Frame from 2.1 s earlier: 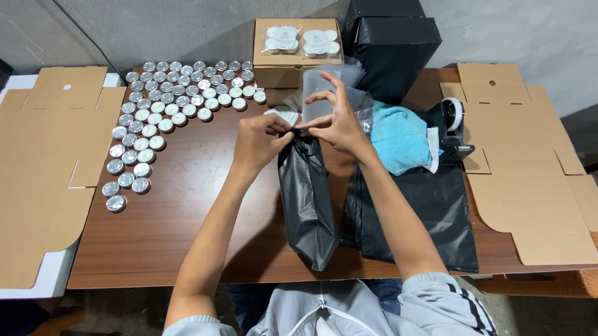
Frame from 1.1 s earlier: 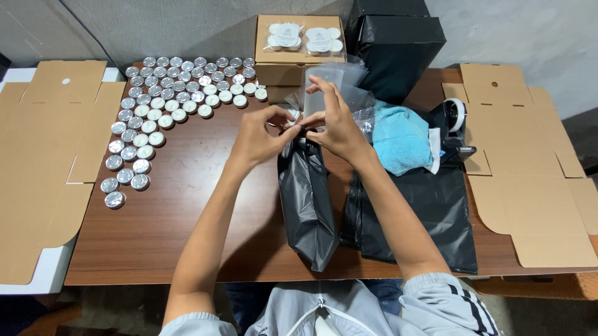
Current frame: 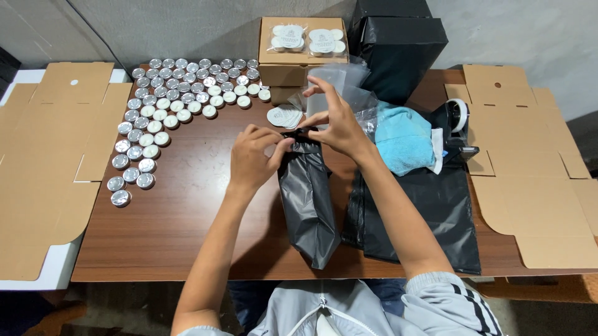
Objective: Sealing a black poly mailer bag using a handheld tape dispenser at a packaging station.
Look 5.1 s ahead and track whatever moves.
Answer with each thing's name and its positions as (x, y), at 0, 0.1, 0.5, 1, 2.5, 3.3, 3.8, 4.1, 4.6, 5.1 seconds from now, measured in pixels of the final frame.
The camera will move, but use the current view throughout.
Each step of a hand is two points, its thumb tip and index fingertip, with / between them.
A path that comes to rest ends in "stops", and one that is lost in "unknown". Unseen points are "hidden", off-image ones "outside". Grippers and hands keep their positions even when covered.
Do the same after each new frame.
left hand: (292, 140)/(284, 147) (296, 144)/(281, 123) (293, 141)/(301, 131) (290, 141)/(296, 147) (286, 146)/(304, 141) (287, 145)/(305, 144) (286, 146)/(307, 146) (284, 145)/(306, 146) (277, 147)/(298, 152) (279, 145)/(301, 150)
right hand: (308, 131)/(310, 77) (310, 132)/(312, 81) (315, 136)/(330, 81) (316, 144)/(323, 92) (321, 139)/(328, 133) (333, 164)/(319, 154) (344, 173)/(324, 155) (341, 164)/(343, 141) (310, 151)/(308, 148) (322, 158)/(314, 160)

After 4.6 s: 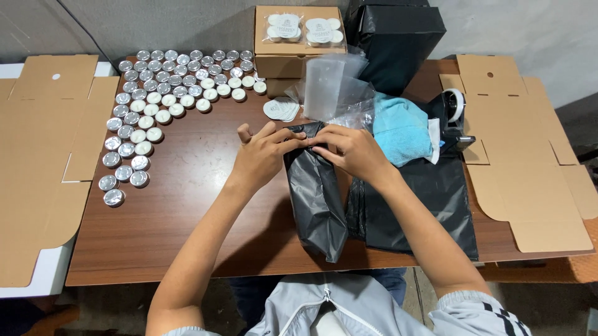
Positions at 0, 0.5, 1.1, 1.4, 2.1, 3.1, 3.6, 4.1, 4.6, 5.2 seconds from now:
black poly mailer package: (316, 192) (315, 193) (315, 192) (315, 192) (317, 194) (317, 193) (318, 193) (317, 194) (316, 194) (300, 194)
left hand: (278, 142)/(299, 147) (279, 140)/(302, 145) (278, 140)/(300, 142) (280, 141)/(299, 141) (275, 145)/(292, 147) (284, 145)/(293, 152) (287, 147)/(293, 154) (284, 149)/(293, 153) (278, 150)/(298, 147) (320, 197)/(284, 159)
right hand: (313, 146)/(310, 143) (325, 153)/(317, 155) (326, 156)/(312, 145) (321, 163)/(309, 154) (320, 169)/(309, 158) (319, 176)/(313, 152) (317, 176)/(315, 146) (313, 177)/(307, 144) (329, 220)/(346, 146) (313, 183)/(323, 174)

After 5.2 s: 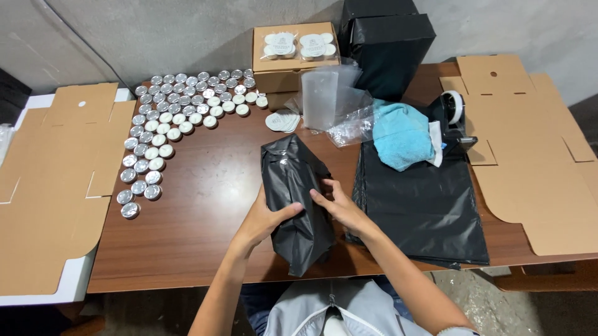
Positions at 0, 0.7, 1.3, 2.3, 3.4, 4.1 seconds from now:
black poly mailer package: (296, 201) (289, 180) (289, 177) (291, 181) stops
left hand: (312, 202)/(280, 168) (270, 220)/(264, 181) (284, 130)/(260, 120) (261, 125)/(256, 122) (264, 126)/(255, 120) (264, 126)/(254, 118)
right hand: (308, 189)/(321, 181) (317, 171)/(322, 140) (278, 188)/(292, 146) (266, 123)/(261, 113) (259, 135)/(260, 113) (259, 145)/(257, 119)

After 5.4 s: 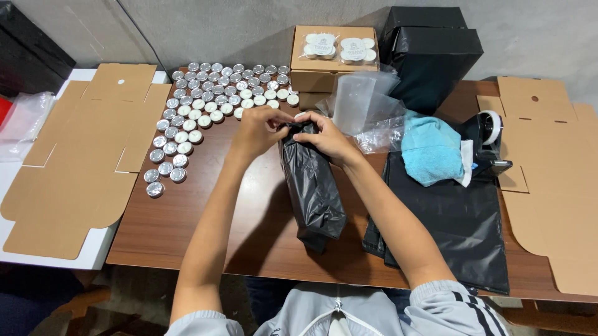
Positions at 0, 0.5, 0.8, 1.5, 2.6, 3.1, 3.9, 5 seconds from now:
left hand: (287, 128)/(292, 119) (293, 134)/(294, 134) (291, 150)/(291, 141) (289, 152)/(298, 144) (474, 149)/(476, 97) (478, 154)/(493, 108) (476, 154)/(497, 113) (504, 167)/(525, 110)
right hand: (294, 139)/(293, 121) (296, 140)/(297, 132) (297, 140)/(296, 131) (312, 153)/(307, 140) (502, 159)/(500, 160) (496, 155)/(495, 158) (502, 161)/(501, 161) (490, 175)/(493, 174)

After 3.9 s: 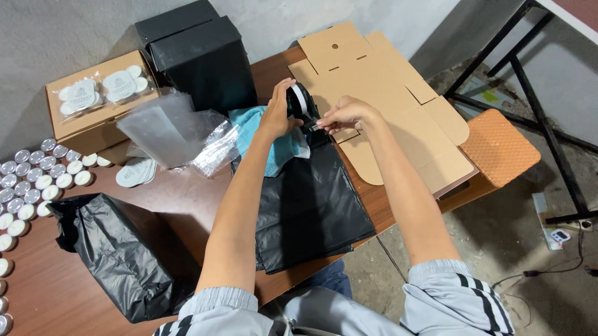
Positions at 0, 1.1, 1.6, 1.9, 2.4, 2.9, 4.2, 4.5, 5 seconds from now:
black poly mailer package: (121, 254) (121, 254) (121, 254) (121, 254) (121, 254) (121, 254) (131, 266) stops
left hand: (303, 124)/(295, 81) (324, 127)/(307, 72) (325, 125)/(301, 75) (323, 126)/(307, 74) (302, 106)/(299, 102) (58, 242)/(46, 227) (70, 217)/(60, 224) (66, 223)/(66, 229) (77, 236)/(75, 229)
right hand: (319, 123)/(324, 120) (321, 137)/(329, 131) (319, 137)/(328, 130) (318, 148)/(327, 137) (286, 147)/(290, 114) (111, 187)/(108, 125) (85, 226)/(78, 149) (81, 227)/(70, 151) (82, 199)/(77, 176)

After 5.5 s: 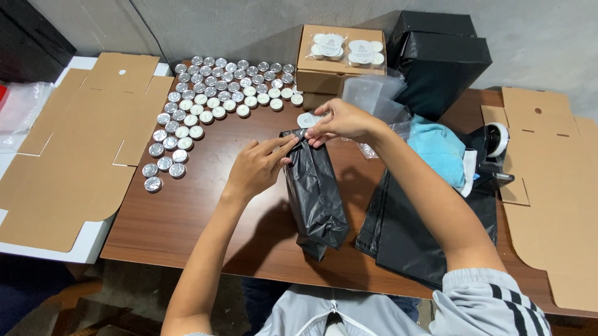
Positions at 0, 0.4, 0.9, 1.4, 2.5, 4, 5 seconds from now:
left hand: (291, 159)/(299, 140) (290, 152)/(298, 139) (280, 147)/(302, 133) (278, 146)/(302, 138) (278, 147)/(297, 136) (270, 164)/(300, 143) (271, 167)/(299, 151)
right hand: (309, 134)/(315, 117) (306, 136)/(315, 117) (303, 138)/(315, 119) (304, 138)/(316, 120) (334, 140)/(329, 129) (325, 149)/(307, 142) (309, 150)/(300, 139)

